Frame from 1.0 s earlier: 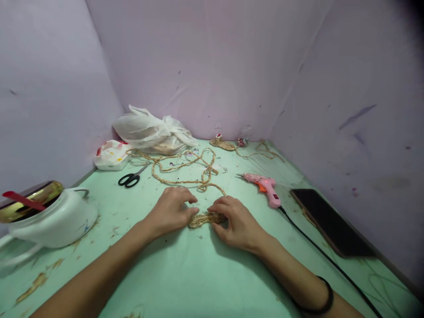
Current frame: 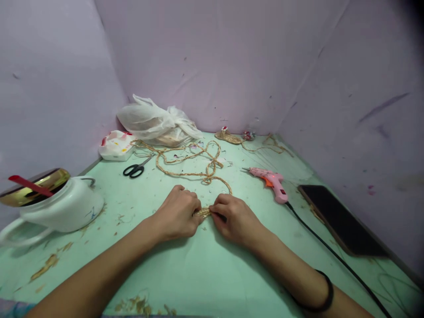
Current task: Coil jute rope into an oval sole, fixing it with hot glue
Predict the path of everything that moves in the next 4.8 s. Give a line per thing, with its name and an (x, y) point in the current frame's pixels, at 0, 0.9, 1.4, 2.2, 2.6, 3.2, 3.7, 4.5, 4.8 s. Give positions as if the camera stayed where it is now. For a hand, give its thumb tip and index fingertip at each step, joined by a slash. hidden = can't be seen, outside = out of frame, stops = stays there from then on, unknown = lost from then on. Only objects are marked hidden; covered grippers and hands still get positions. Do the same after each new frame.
braided jute rope with oval coil: (204, 213) (205, 211) (206, 211) (218, 212) (217, 198) (217, 182) (194, 184) (186, 178) (186, 179)
pink hot glue gun: (272, 179) (272, 179) (272, 179) (272, 179) (272, 179) (272, 179) (272, 179) (270, 174) (259, 163)
left hand: (202, 217)/(195, 221) (206, 215)/(197, 218) (205, 214)/(203, 219) (213, 211)/(211, 216) (207, 197)/(213, 195) (222, 205)/(217, 210) (203, 186)/(197, 188) (196, 182)/(188, 185) unknown
right hand: (214, 214)/(209, 218) (214, 215)/(209, 217) (215, 214)/(209, 217) (258, 187)/(255, 189) (227, 199)/(225, 197) (233, 182)/(234, 185) (226, 188)/(222, 189) (267, 186)/(270, 189) (254, 179)/(248, 176)

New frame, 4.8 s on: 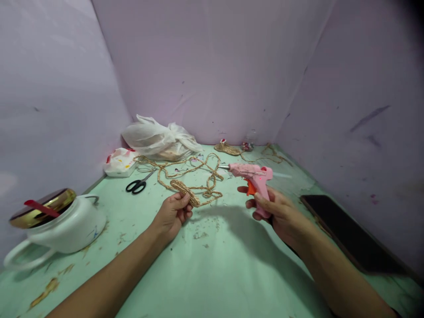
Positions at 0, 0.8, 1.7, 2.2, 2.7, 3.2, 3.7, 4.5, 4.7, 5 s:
braided jute rope with oval coil: (187, 193) (187, 194) (187, 193) (186, 193) (186, 193) (188, 194) (192, 199) (198, 206) (198, 207) (201, 212)
pink hot glue gun: (256, 176) (238, 192) (238, 194) (237, 196) (236, 197) (238, 194) (265, 177) (269, 188) stops
right hand: (252, 193)/(247, 189) (236, 206)/(232, 206) (239, 206)/(240, 212) (239, 209)/(241, 211) (239, 209)/(240, 210) (240, 207)/(241, 209) (262, 188)/(261, 192) (219, 223)/(214, 225) (218, 226)/(216, 230) (216, 222)/(216, 227)

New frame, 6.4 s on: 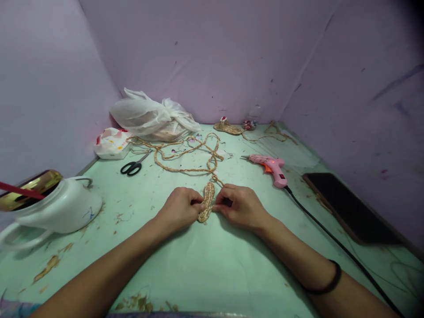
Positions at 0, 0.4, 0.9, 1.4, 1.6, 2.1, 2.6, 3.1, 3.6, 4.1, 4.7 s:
braided jute rope with oval coil: (207, 202) (207, 202) (210, 202) (206, 205) (204, 207) (206, 205) (209, 200) (210, 200) (199, 178) stops
pink hot glue gun: (271, 165) (271, 165) (271, 165) (271, 165) (271, 165) (271, 165) (271, 165) (269, 163) (271, 165) (257, 155) (244, 167)
right hand: (214, 208)/(218, 207) (214, 209)/(216, 208) (215, 208)/(220, 208) (217, 210)/(214, 204) (212, 211)/(209, 210) (214, 211)/(209, 214) (214, 208)/(210, 211) (267, 167)/(269, 166) (269, 177)/(274, 181) (256, 171)/(249, 174) (246, 185)/(240, 184)

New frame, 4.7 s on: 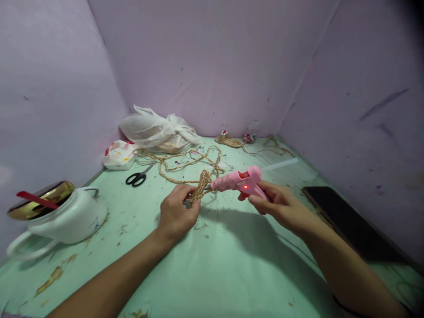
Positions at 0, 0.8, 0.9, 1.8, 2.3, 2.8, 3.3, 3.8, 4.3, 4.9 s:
braided jute rope with oval coil: (201, 187) (201, 187) (202, 187) (202, 188) (202, 188) (202, 188) (205, 201) (201, 210) (200, 220) (203, 223)
pink hot glue gun: (243, 182) (241, 184) (242, 183) (249, 176) (252, 174) (253, 173) (268, 170) (269, 181) stops
left hand: (196, 201)/(198, 192) (196, 201)/(198, 192) (196, 201)/(198, 192) (197, 201)/(198, 194) (197, 202)/(198, 194) (197, 201)/(199, 194) (195, 214)/(197, 208) (187, 222)/(191, 220) (187, 231)/(194, 228) (191, 232)/(197, 231)
right hand: (246, 198)/(241, 197) (244, 201)/(248, 202) (244, 200)/(250, 202) (249, 193)/(256, 196) (250, 191)/(259, 195) (252, 189)/(263, 196) (269, 177)/(268, 187) (223, 197)/(205, 189) (221, 231)/(226, 237) (220, 224)/(226, 228)

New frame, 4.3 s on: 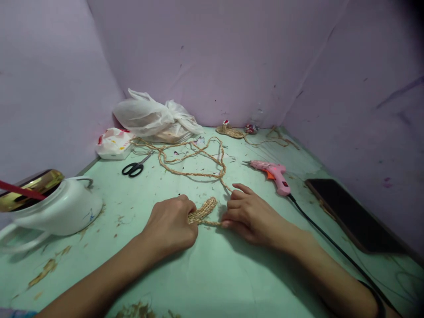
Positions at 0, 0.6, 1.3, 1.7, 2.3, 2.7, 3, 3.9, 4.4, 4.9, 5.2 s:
braided jute rope with oval coil: (201, 211) (205, 215) (206, 214) (206, 214) (207, 215) (210, 214) (206, 217) (207, 218) (211, 213) (210, 214) (199, 220)
left hand: (187, 222)/(194, 219) (192, 224)/(198, 223) (193, 223)/(201, 222) (195, 223)/(202, 225) (204, 225)/(202, 216) (202, 223)/(205, 219) (202, 222)/(205, 223) (203, 221)/(203, 228) (204, 222)/(203, 226) (206, 221)/(205, 226) (194, 219)/(196, 207)
right hand: (223, 223)/(228, 229) (222, 216)/(228, 220) (227, 205)/(226, 208) (224, 201)/(222, 203) (228, 208)/(215, 206) (225, 216)/(217, 201) (215, 219)/(212, 216) (212, 219)/(209, 222) (233, 214)/(224, 213) (222, 218)/(215, 217) (214, 223)/(208, 224)

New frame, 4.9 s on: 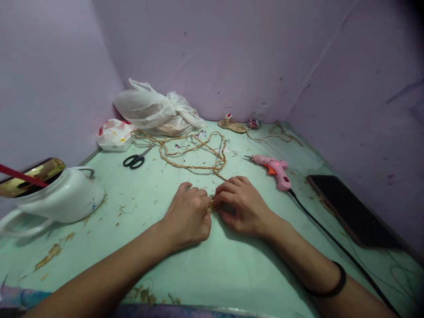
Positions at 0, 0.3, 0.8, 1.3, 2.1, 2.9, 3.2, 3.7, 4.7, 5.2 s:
braided jute rope with oval coil: (210, 206) (199, 211) (202, 212) (213, 204) (213, 205) (213, 207) (212, 206) (213, 206) (206, 210) (213, 206)
left hand: (206, 213)/(205, 218) (195, 211)/(196, 199) (199, 215)/(198, 217) (205, 212)/(202, 214) (205, 212)/(201, 217) (206, 211)/(203, 217) (204, 212)/(202, 218) (204, 213)/(202, 219) (201, 206)/(199, 211) (205, 211)/(202, 218)
right hand: (222, 210)/(215, 209) (213, 215)/(208, 215) (211, 212)/(207, 216) (236, 193)/(229, 192) (226, 198)/(223, 202) (224, 205)/(220, 211) (223, 208)/(221, 208) (224, 213)/(218, 215) (219, 203)/(211, 204) (256, 172)/(250, 171)

